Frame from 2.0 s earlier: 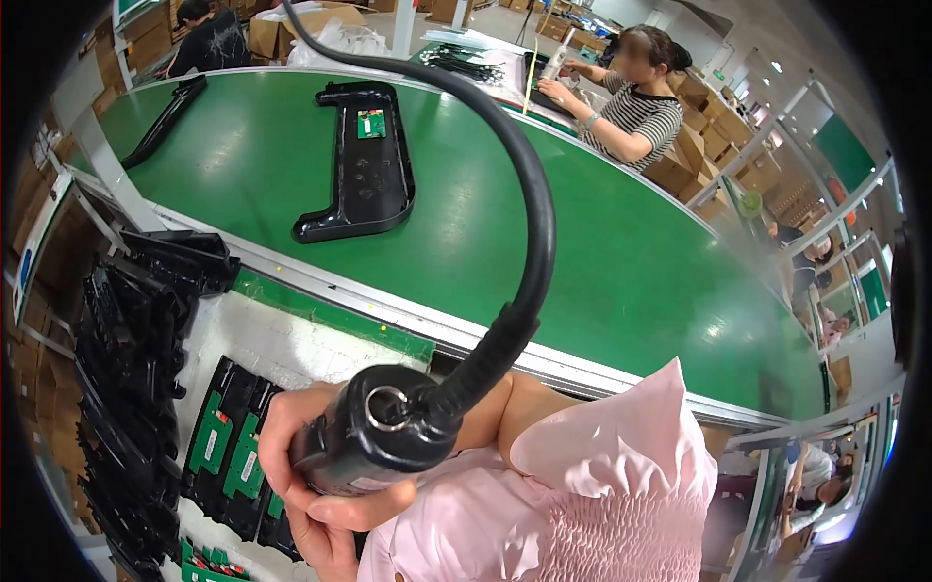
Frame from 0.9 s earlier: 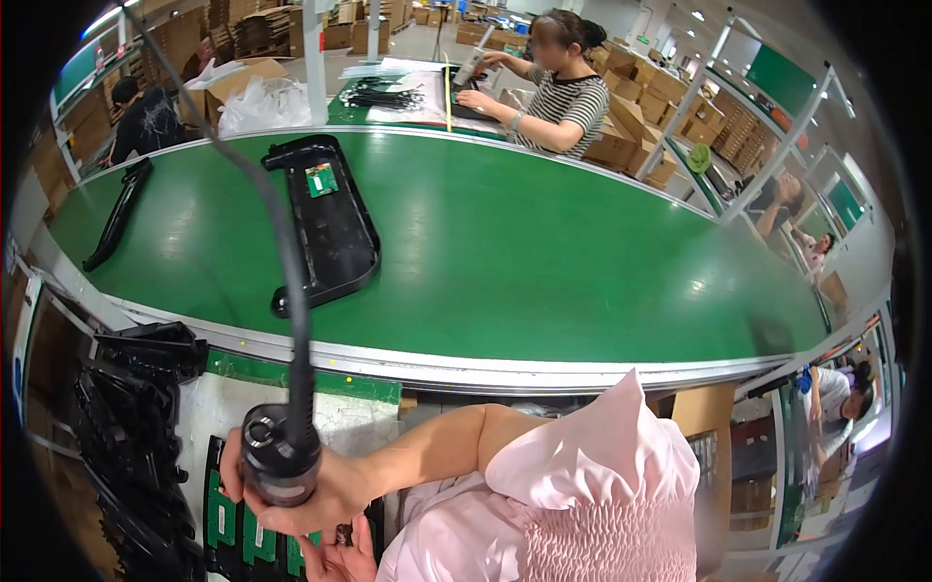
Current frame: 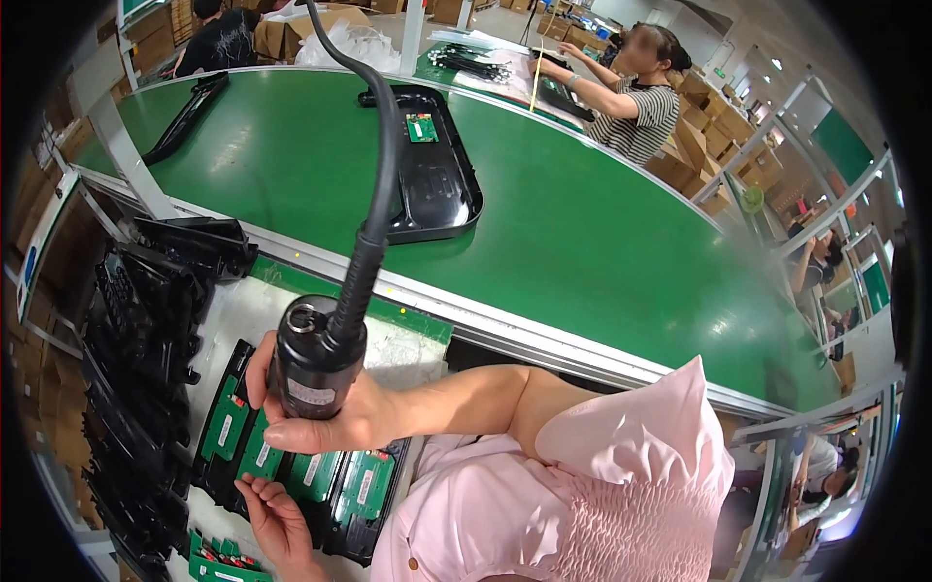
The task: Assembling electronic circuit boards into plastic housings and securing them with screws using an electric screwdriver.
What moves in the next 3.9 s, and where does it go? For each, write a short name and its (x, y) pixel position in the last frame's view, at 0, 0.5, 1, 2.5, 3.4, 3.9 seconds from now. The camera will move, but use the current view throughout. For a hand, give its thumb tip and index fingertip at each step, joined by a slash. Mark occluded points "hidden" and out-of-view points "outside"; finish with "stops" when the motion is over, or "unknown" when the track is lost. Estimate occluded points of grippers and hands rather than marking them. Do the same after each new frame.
black electric screwdriver: (312, 371) (256, 401) (271, 388) (254, 391) (235, 416) (246, 405)
handful of small black screws: hidden hidden hidden hidden (263, 501) (281, 496)
left hand: (238, 488)/(246, 474) (233, 495)/(244, 488) (241, 491)/(245, 478) (240, 483)/(242, 468) (245, 488)/(245, 472) (263, 477)/(265, 463)
right hand: (277, 442)/(262, 396) (238, 463)/(226, 423) (245, 447)/(235, 412) (235, 455)/(224, 416) (217, 418)/(199, 401) (234, 419)/(220, 396)

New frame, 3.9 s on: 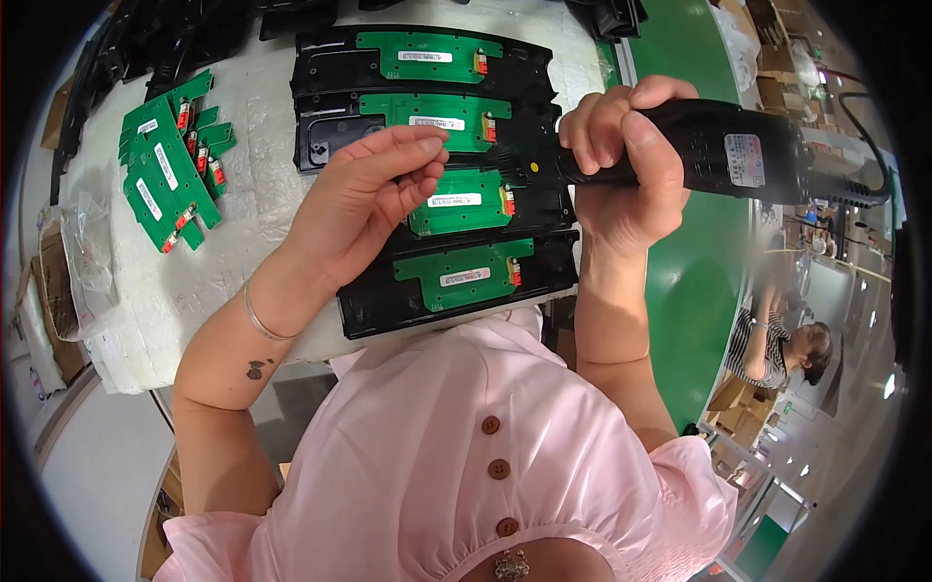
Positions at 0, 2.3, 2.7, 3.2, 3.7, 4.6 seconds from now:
black electric screwdriver: (670, 148) (679, 210) (647, 153) (593, 120) (749, 213) (741, 350)
handful of small black screws: (399, 179) hidden (460, 253) (445, 234) hidden hidden
left hand: (424, 142)/(440, 135) (429, 236)/(441, 233) (515, 262)/(515, 268) (496, 232)/(498, 232) (437, 202)/(447, 202) (412, 180)/(446, 177)
right hand: (629, 118)/(640, 89) (648, 227)/(653, 157) (640, 136)/(648, 69) (543, 102)/(545, 61) (669, 199)/(695, 143) (701, 378)/(735, 305)

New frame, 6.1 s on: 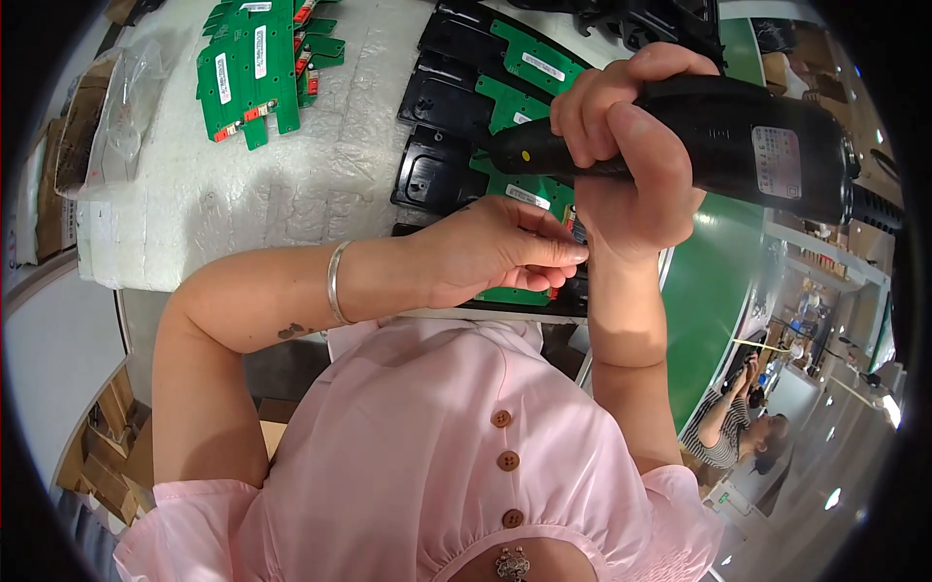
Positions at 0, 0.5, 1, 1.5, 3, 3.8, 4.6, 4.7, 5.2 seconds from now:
black electric screwdriver: (677, 140) (673, 127) (746, 302) (721, 244) (735, 361) (735, 244) (731, 364) (727, 364) (719, 281)
handful of small black screws: hidden hidden (520, 225) (517, 293) hidden (547, 274) (564, 292) (567, 294) (558, 327)
left hand: (581, 247)/(574, 257) (570, 220)/(574, 222) (557, 177)/(565, 197) (536, 252)/(555, 263) (585, 244)/(597, 256) (580, 275)/(587, 288) (585, 251)/(596, 264) (593, 253)/(607, 278) (576, 301)/(586, 315)
right hand: (639, 124)/(636, 48) (611, 119)/(627, 73) (800, 385)/(840, 331) (726, 242)/(760, 190) (757, 432)/(795, 403) (716, 218)/(733, 200) (754, 434)/(788, 404) (752, 426)/(787, 396) (702, 266)/(725, 228)

